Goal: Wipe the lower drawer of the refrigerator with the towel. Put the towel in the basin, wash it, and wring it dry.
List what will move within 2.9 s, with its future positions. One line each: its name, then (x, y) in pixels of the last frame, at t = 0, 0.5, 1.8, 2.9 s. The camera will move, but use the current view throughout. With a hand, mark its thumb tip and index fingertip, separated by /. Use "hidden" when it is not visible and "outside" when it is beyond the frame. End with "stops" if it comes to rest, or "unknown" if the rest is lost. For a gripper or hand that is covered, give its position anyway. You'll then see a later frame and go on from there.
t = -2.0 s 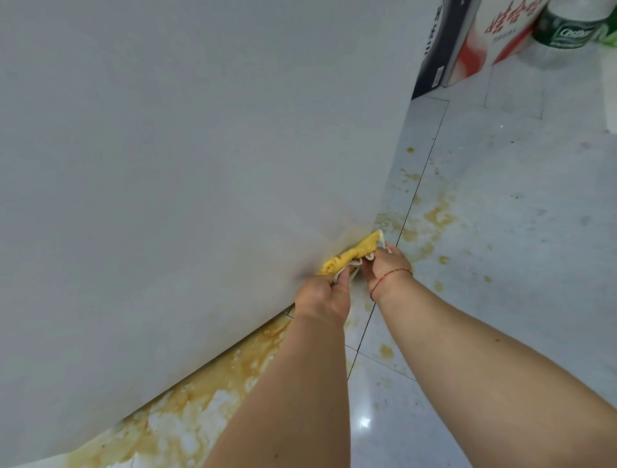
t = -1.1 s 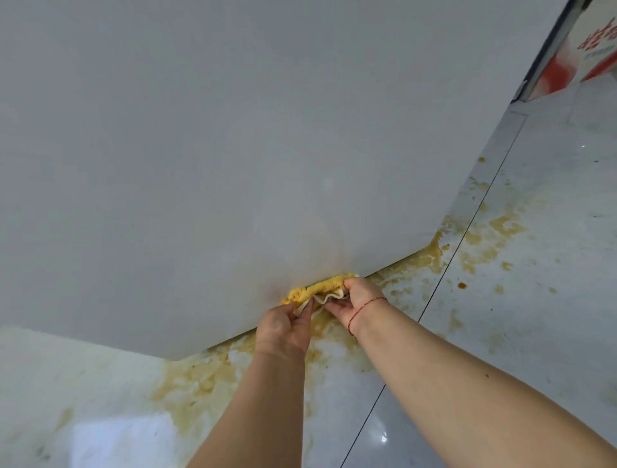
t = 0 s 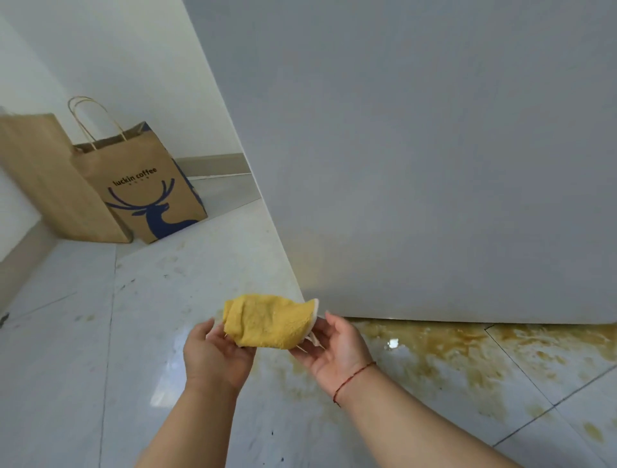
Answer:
yellow and gray towel: (270, 321) (256, 289) hidden hidden
left hand: (224, 317)/(241, 311) (221, 270)/(234, 272) unknown
right hand: (318, 314)/(302, 318) (295, 255)/(278, 262) unknown

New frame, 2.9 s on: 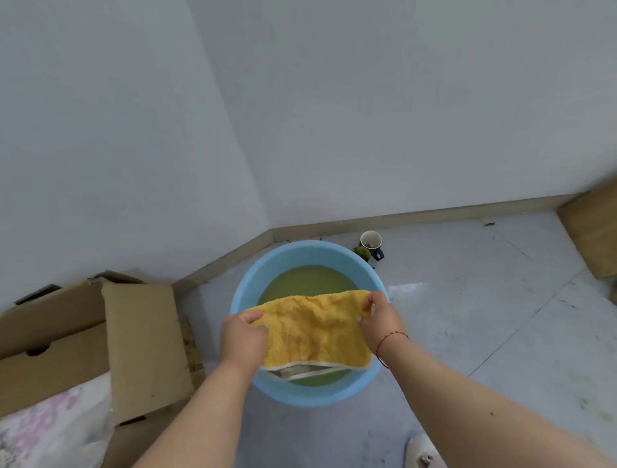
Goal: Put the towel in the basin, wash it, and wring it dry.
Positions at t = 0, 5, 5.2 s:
yellow and gray towel: (313, 333) (302, 309) (305, 313)
left hand: (261, 329)/(262, 314) (300, 295)/(305, 298) (282, 298)/(274, 297)
right hand: (365, 314)/(363, 307) (309, 288)/(318, 297) (321, 306)/(328, 294)

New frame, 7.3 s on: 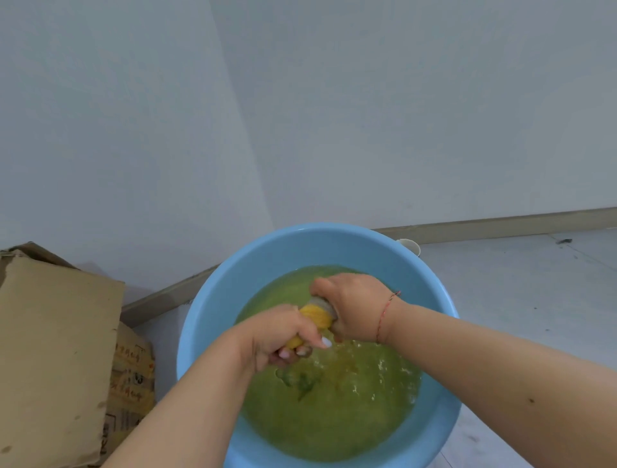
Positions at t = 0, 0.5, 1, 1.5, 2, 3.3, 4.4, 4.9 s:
yellow and gray towel: (316, 317) (327, 311) (313, 316) (324, 319) (325, 326) (317, 295) (318, 274) (313, 259)
left hand: (325, 352)/(309, 348) (294, 309)/(302, 302) (319, 336)/(316, 326) (302, 309)/(324, 269) (323, 353)/(323, 343) (331, 254)/(328, 263) (325, 244)/(322, 262) (308, 246)/(298, 234)
right hand: (324, 317)/(311, 291) (320, 331)/(319, 318) (321, 317)/(312, 293) (322, 364)/(334, 351) (337, 338)/(325, 314) (310, 323)/(316, 322) (310, 293)/(332, 272) (324, 236)/(346, 255)

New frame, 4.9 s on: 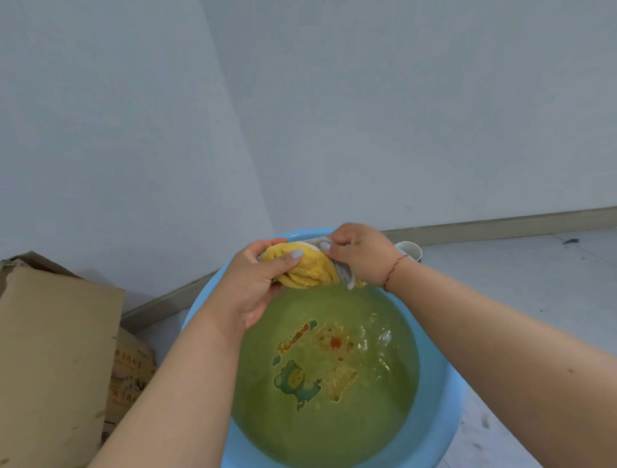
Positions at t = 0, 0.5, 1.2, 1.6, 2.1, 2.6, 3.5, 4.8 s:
yellow and gray towel: (308, 266) (323, 267) (302, 251) (320, 238) (377, 56) hidden hidden hidden
left hand: (302, 255)/(293, 241) (311, 258)/(303, 246) (283, 192)/(287, 198) (313, 182)/(317, 202) outside unknown
right hand: (319, 243)/(341, 262) (314, 227)/(323, 231) (332, 201)/(344, 192) (323, 197)/(327, 204) (491, 26)/(491, 42) unknown

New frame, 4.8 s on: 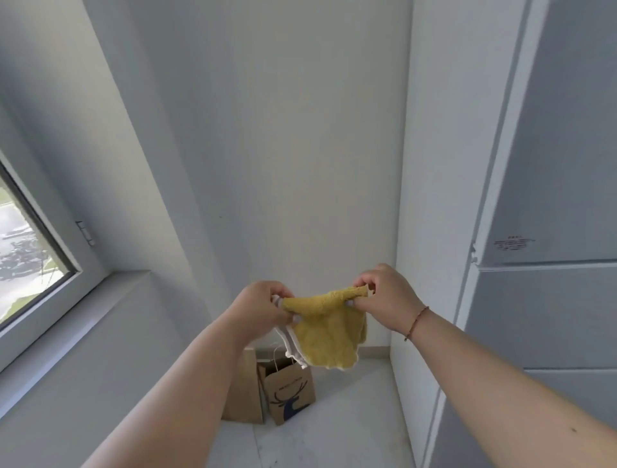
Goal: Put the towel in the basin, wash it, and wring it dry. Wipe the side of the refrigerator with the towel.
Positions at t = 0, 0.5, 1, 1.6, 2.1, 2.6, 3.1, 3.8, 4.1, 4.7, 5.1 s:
yellow and gray towel: (325, 325) (365, 233) (377, 202) (441, 151) (418, 23) outside outside outside outside (541, 36) (510, 155)
left hand: (301, 322)/(296, 309) (355, 194)/(342, 210) (376, 166)/(380, 165) (441, 108)/(455, 100) (452, 24)/(487, 28) outside outside outside outside (461, 10)/(453, 29) (469, 75)/(470, 90)
right hand: (346, 303)/(353, 296) (384, 208)/(351, 212) (394, 193)/(367, 186) (479, 120)/(458, 120) (407, 27)/outside outside outside outside outside (502, 69)/outside (472, 166)/(524, 138)

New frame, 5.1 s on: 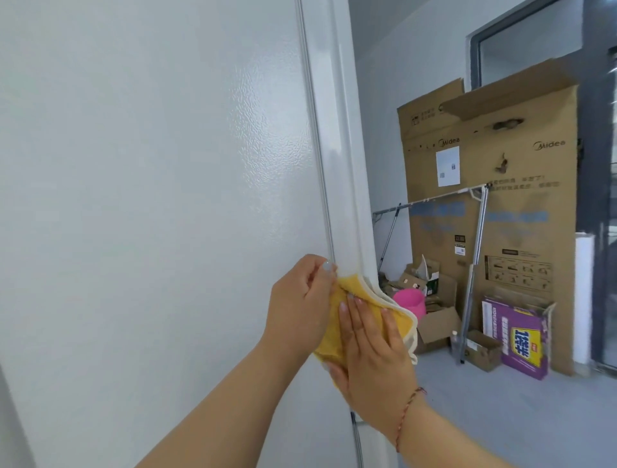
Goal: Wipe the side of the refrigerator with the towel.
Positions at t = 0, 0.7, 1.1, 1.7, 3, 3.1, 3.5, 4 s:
yellow and gray towel: (364, 317) (362, 290) (372, 375) (376, 351) outside (395, 464) outside outside
left hand: (322, 263)/(337, 276) (314, 278)/(341, 281) (330, 364)/(348, 367) (334, 351)/(352, 344) outside (370, 467)/(387, 452) outside outside
right hand: (329, 347)/(351, 301) (331, 308)/(343, 267) (345, 400)/(355, 356) (341, 378)/(353, 333) outside outside/(372, 457) outside outside

